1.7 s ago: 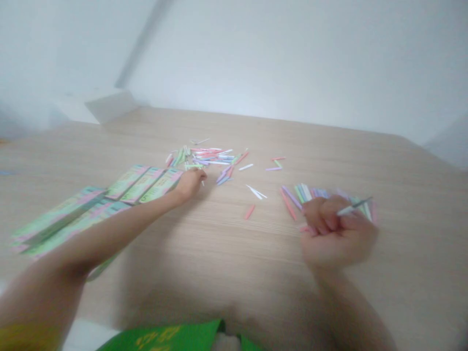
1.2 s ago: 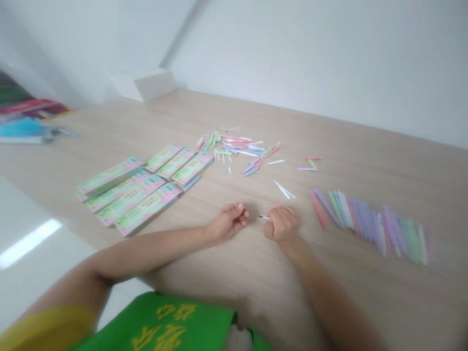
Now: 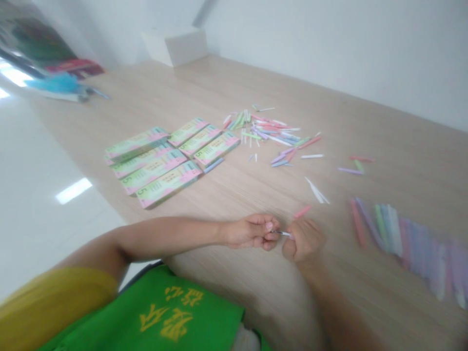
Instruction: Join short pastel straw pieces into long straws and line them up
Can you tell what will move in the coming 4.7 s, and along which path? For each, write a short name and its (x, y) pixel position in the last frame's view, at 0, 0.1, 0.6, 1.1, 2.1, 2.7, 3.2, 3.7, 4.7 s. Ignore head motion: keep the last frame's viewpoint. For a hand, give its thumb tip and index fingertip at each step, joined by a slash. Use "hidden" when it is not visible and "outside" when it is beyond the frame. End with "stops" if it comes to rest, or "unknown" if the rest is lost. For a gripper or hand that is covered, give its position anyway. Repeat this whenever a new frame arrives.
pink tube with thin white insert: (288, 235) (288, 235) (285, 232) (286, 237) (286, 240) (277, 221) (307, 236) (370, 277) (289, 238)
left hand: (278, 228)/(274, 233) (277, 228)/(273, 233) (276, 221)/(270, 230) (276, 232)/(271, 236) (274, 234)/(270, 239) (273, 221)/(270, 219) (299, 241)/(315, 212) (318, 225)/(306, 215) (298, 216)/(291, 223)
right hand: (292, 233)/(289, 240) (291, 234)/(289, 240) (287, 230)/(288, 239) (288, 235)/(287, 242) (285, 240)/(286, 244) (281, 223)/(280, 229) (307, 235)/(294, 238) (357, 273)/(350, 240) (293, 240)/(285, 250)

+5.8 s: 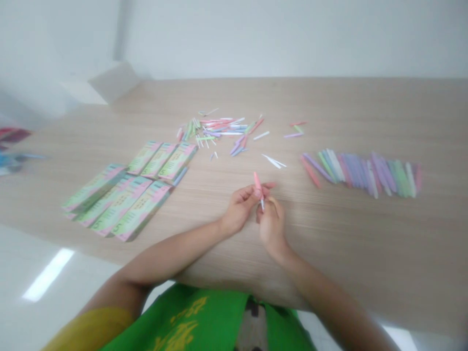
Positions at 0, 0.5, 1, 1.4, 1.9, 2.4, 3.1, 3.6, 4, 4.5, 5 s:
pink tube with thin white insert: (263, 205) (272, 214) (274, 240) (268, 238) (277, 239) (260, 211) (267, 205) (263, 205) stops
short pink tube: (258, 184) (266, 196) (279, 196) (278, 203) (307, 204) (297, 201) (286, 197) (279, 199) (280, 203) (279, 201) (279, 198)
left hand: (264, 192)/(267, 197) (279, 207)/(274, 215) (272, 209)/(271, 217) (264, 215)/(273, 217) (282, 237)/(282, 257) (259, 215)/(261, 214) (270, 209)/(269, 205) (261, 212)/(263, 216) (253, 206)/(255, 202) (256, 209)/(262, 208) (258, 209)/(254, 214)
right hand: (267, 196)/(256, 207) (296, 192)/(262, 203) unknown

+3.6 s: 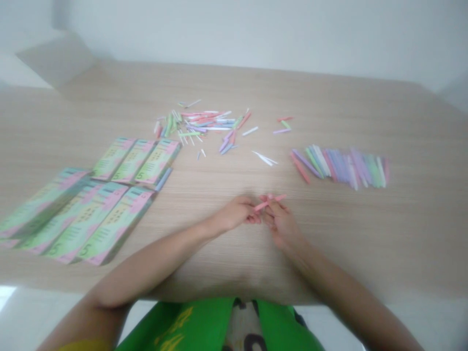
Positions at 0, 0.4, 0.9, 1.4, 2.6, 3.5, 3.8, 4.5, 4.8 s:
pink tube with thin white insert: (261, 206) (257, 205) (261, 206) (261, 207) (256, 198) (258, 205) (260, 201) (258, 202) (249, 217)
short pink tube: (277, 199) (278, 203) (277, 201) (277, 198) (272, 195) (274, 192) (272, 191) (275, 202) (257, 222)
left hand: (258, 213)/(261, 217) (249, 207)/(251, 202) (253, 211)/(258, 208) (255, 210)/(251, 216) (266, 208)/(258, 210) (263, 206)/(265, 216) (260, 207)/(259, 215) (259, 200)/(257, 207) (254, 217)/(252, 220)
right hand: (269, 193)/(260, 200) (266, 196)/(260, 204) (265, 196)/(259, 203) (271, 193)/(262, 199) (262, 197)/(254, 202) (266, 194)/(255, 198) (266, 194)/(258, 200) (313, 185)/(308, 174) (258, 222)/(256, 219)

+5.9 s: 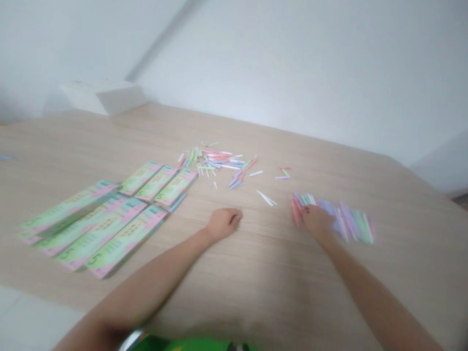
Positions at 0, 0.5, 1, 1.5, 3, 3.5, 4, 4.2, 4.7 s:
short white tube: (256, 174) (256, 174) (256, 174) (256, 174) (256, 174) (267, 176) (258, 200) (270, 194) (271, 191)
pair of white straw pieces: (267, 199) (263, 197) (241, 202) (245, 216) (245, 209) stops
left hand: (238, 217)/(240, 220) (238, 217)/(240, 220) (237, 218)/(240, 219) (239, 219)/(239, 221) (247, 168)/(244, 169) (263, 182)/(260, 182) (243, 197)/(242, 193) (214, 184)/(210, 185) (215, 183)/(209, 184)
right hand: (303, 207)/(304, 212) (266, 200)/(268, 197) (244, 204)/(246, 203) (245, 211)/(247, 214) (241, 202)/(248, 199) (263, 190)/(260, 189) (261, 194)/(257, 200) (267, 193)/(265, 196) (269, 189)/(267, 190)

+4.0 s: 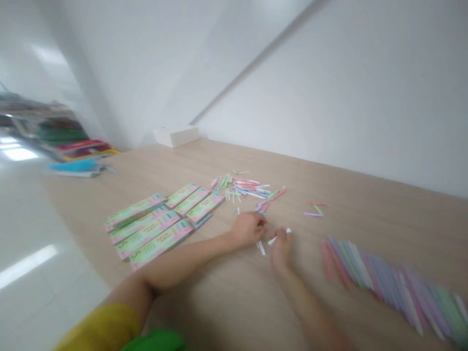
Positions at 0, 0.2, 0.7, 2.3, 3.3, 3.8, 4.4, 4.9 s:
short white tube: (280, 235) (294, 231) (295, 228) (266, 238) (285, 227) (284, 227) (302, 225) (304, 225)
tiny white connector piece: (238, 211) (238, 211) hidden (255, 231) (277, 220) (275, 221) (296, 218) (299, 218)
left hand: (263, 228)/(262, 224) (237, 209)/(234, 210) (239, 209)/(233, 209) (258, 220)/(255, 227) (254, 196)/(255, 195) (255, 204)/(258, 202) (271, 193)/(274, 187) (284, 211)/(284, 212)
right hand: (283, 228)/(278, 234) (290, 228)/(288, 231) (293, 224)/(291, 225) (260, 233)/(259, 235) (281, 221)/(280, 223) (277, 221)/(278, 223) (303, 221)/(298, 222) (305, 220)/(302, 222)

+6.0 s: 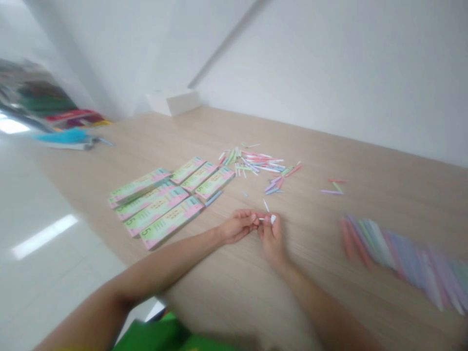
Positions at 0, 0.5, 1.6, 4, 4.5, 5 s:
short white tube: (273, 219) (273, 220) (271, 235) hidden (344, 258) hidden
left hand: (258, 216)/(263, 217) (259, 223)/(251, 220) (255, 225)/(261, 201) (265, 251)/(271, 244) (235, 200)/(241, 198) (249, 207)/(257, 203)

